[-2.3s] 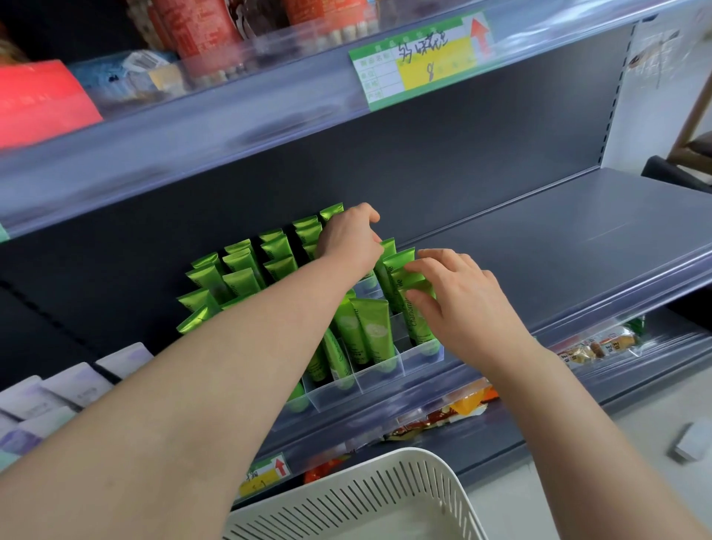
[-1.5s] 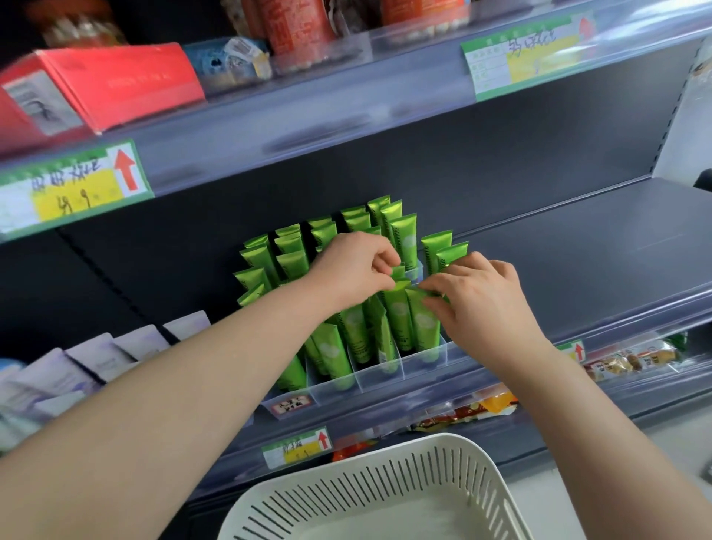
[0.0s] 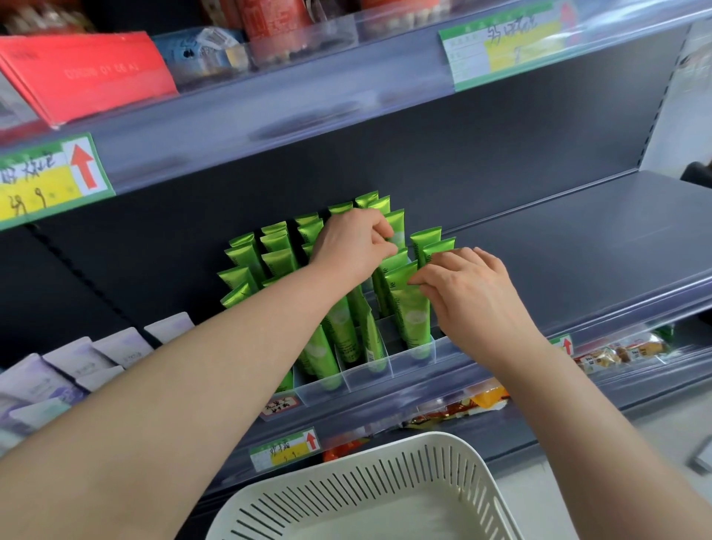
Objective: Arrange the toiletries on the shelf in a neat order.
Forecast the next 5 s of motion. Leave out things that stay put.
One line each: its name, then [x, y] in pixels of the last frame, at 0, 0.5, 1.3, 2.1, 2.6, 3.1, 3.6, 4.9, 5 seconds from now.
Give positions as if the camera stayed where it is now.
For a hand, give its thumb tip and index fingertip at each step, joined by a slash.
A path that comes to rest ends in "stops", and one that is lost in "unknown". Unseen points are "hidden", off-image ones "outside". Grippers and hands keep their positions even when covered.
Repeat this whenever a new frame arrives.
green tube: [374, 340] [374, 340] [374, 340] [356, 341] [363, 334] [363, 341] [367, 334] [362, 338] [362, 338]
green tube: [343, 328] [343, 328] [343, 328] [331, 324] [334, 324] [334, 325] [343, 320] [352, 297] [352, 297]
left hand: [391, 243]/[389, 232] [367, 231]/[383, 213] [375, 241]/[380, 224] [330, 280]/[331, 268] [338, 288]/[334, 275] [337, 290]/[336, 277] [345, 276]/[345, 277] [346, 260]/[346, 262] [340, 250]/[340, 254]
right hand: [440, 295]/[418, 285] [442, 300]/[416, 286] [415, 280]/[399, 271] [328, 310]/[359, 295] [361, 295]/[351, 291] [370, 310]/[339, 291] [373, 312]/[356, 312] [363, 306]/[364, 277] [358, 309]/[361, 281]

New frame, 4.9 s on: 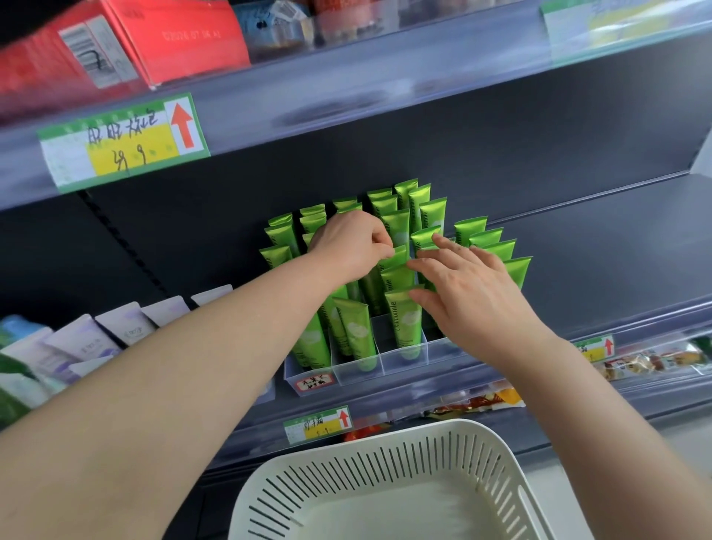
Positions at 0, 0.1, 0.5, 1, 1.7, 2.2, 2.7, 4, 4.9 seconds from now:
green tube: [336, 320] [336, 320] [336, 320] [336, 320] [336, 320] [333, 321] [340, 300] [338, 294] hidden
left hand: [390, 243]/[390, 246] [385, 234]/[385, 237] [366, 238]/[371, 234] [386, 232]/[387, 222] [329, 262]/[330, 248] [337, 286]/[338, 279] [347, 264]/[344, 266] [344, 262]/[344, 255] [275, 279]/[279, 269]
right hand: [410, 288]/[410, 261] [405, 291]/[407, 265] [407, 291]/[410, 263] [404, 290]/[406, 261] [357, 307]/[355, 281] [352, 303]/[345, 295] [357, 301]/[358, 279] [342, 291]/[352, 264] [305, 313]/[298, 289]

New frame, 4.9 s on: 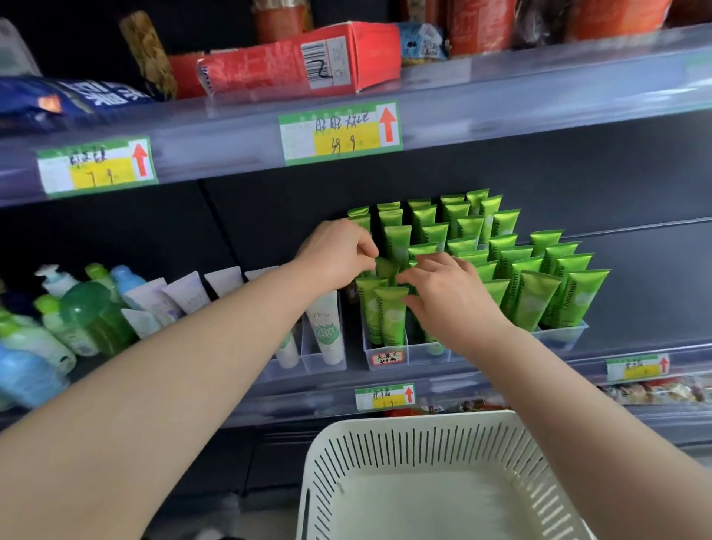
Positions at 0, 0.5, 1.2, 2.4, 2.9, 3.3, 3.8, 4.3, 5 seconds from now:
green tube: [370, 307] [370, 309] [387, 284] [387, 284] [387, 284] [387, 284] [387, 284] hidden hidden
left hand: [373, 261]/[376, 253] [369, 281]/[372, 276] [362, 243]/[366, 251] [384, 256]/[388, 256] [371, 248]/[374, 241] [375, 246]/[383, 253] [361, 235]/[371, 233] [365, 293]/[376, 286] [377, 368]/[379, 355]
right hand: [403, 292]/[395, 271] [398, 290]/[389, 287] [402, 283]/[402, 265] [427, 279]/[403, 260] [437, 283]/[406, 256] [427, 271]/[420, 261] [425, 280]/[422, 269] [445, 333]/[444, 309] [460, 367]/[474, 326]

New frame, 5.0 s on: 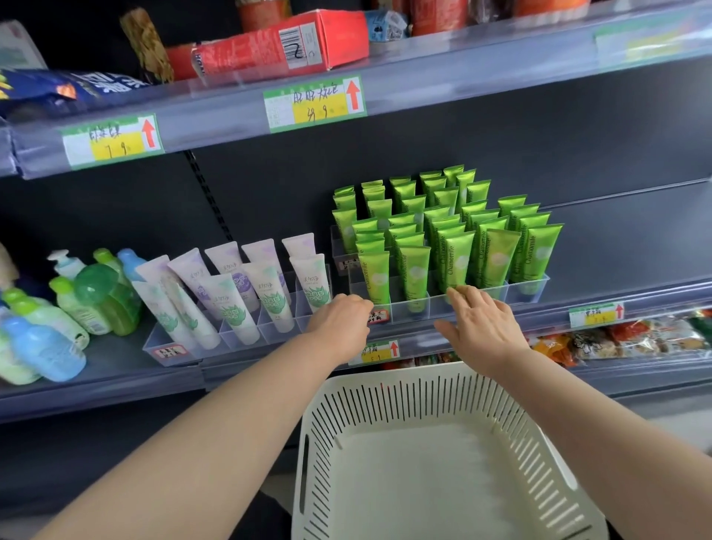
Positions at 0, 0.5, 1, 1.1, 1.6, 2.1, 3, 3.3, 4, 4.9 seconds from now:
white tube with green print: [270, 296] [270, 296] [270, 296] [270, 296] [270, 296] [270, 296] [270, 296] [270, 296] [256, 294] [242, 296]
left hand: [364, 323]/[366, 313] [343, 319]/[355, 310] [338, 320]/[349, 308] [340, 322]/[349, 310] [313, 329]/[315, 312] [257, 242]/[265, 226] [288, 232]/[303, 238] [289, 229]/[298, 220] [235, 252]/[245, 240] [265, 244]/[271, 243]
right hand: [435, 317]/[449, 283] [427, 324]/[441, 288] [419, 325]/[434, 288] [419, 325]/[433, 288] [376, 315]/[380, 296] [311, 267]/[307, 247] [320, 251]/[318, 256] [310, 250]/[310, 253] [269, 259]/[268, 261] [276, 271]/[285, 257]

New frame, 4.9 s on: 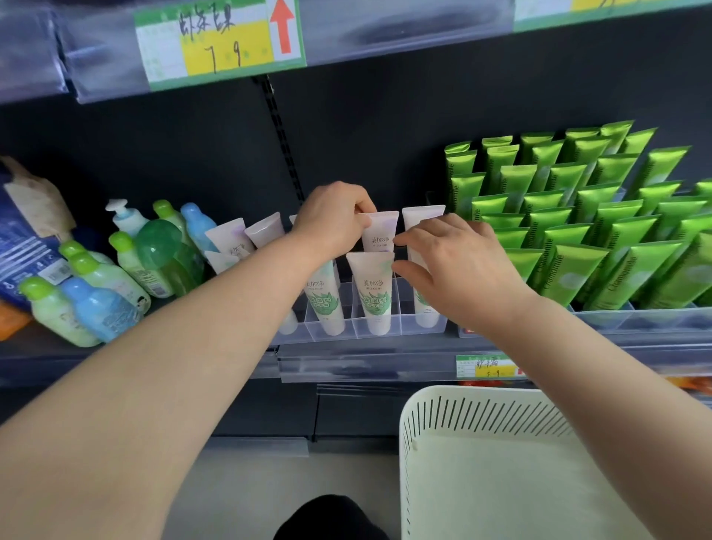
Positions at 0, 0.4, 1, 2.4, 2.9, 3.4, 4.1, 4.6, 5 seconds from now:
white tube with green print: [324, 297] [324, 297] [320, 293] [333, 290] [336, 318] stops
white tube with green print: [274, 303] [274, 303] [274, 303] [274, 303] [262, 295] [259, 302] [257, 302] [258, 305] [263, 303]
white tube with green print: [235, 291] [235, 291] [235, 291] [235, 291] [235, 291] [235, 291] [235, 291] [225, 297] [221, 295]
lilac tube: [277, 254] [277, 254] [277, 254] [277, 254] [244, 240] [256, 239] [265, 249] [246, 244] [246, 244]
left hand: [366, 215]/[374, 215] [359, 220]/[367, 201] [299, 215]/[309, 197] [304, 218]/[319, 204] [232, 225]/[244, 208] [253, 226]/[270, 210] [264, 227]/[279, 213] [216, 272]/[230, 262] [210, 274]/[219, 258]
right hand: [395, 259]/[400, 238] [388, 256]/[392, 237] [321, 259]/[316, 243] [332, 249]/[327, 240] [251, 262]/[258, 254] [260, 257]/[263, 249] [271, 264]/[270, 255] [246, 276]/[246, 256] [265, 258]/[264, 252]

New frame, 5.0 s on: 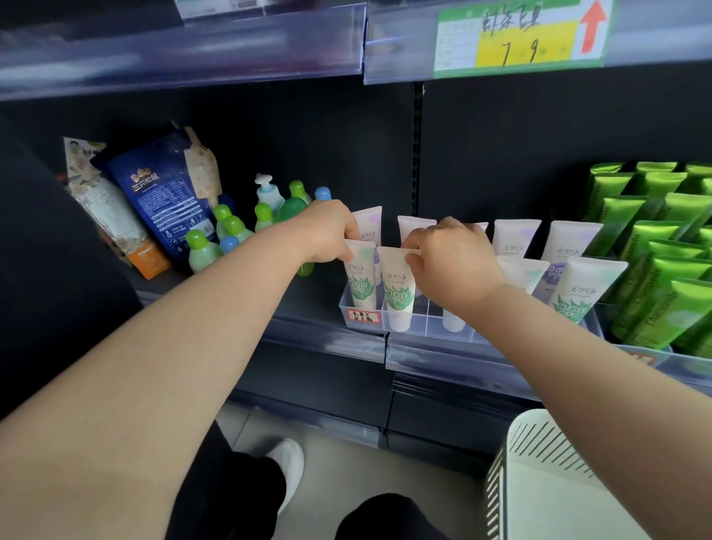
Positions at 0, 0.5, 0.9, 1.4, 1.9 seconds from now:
left hand: [351, 253]/[357, 240] [353, 254]/[359, 241] [367, 213]/[375, 193] [363, 215]/[396, 211] [360, 220]/[384, 204]
right hand: [413, 246]/[407, 241] [416, 248]/[409, 242] [404, 251]/[402, 245] [412, 250]/[411, 243] [434, 266]/[433, 248]

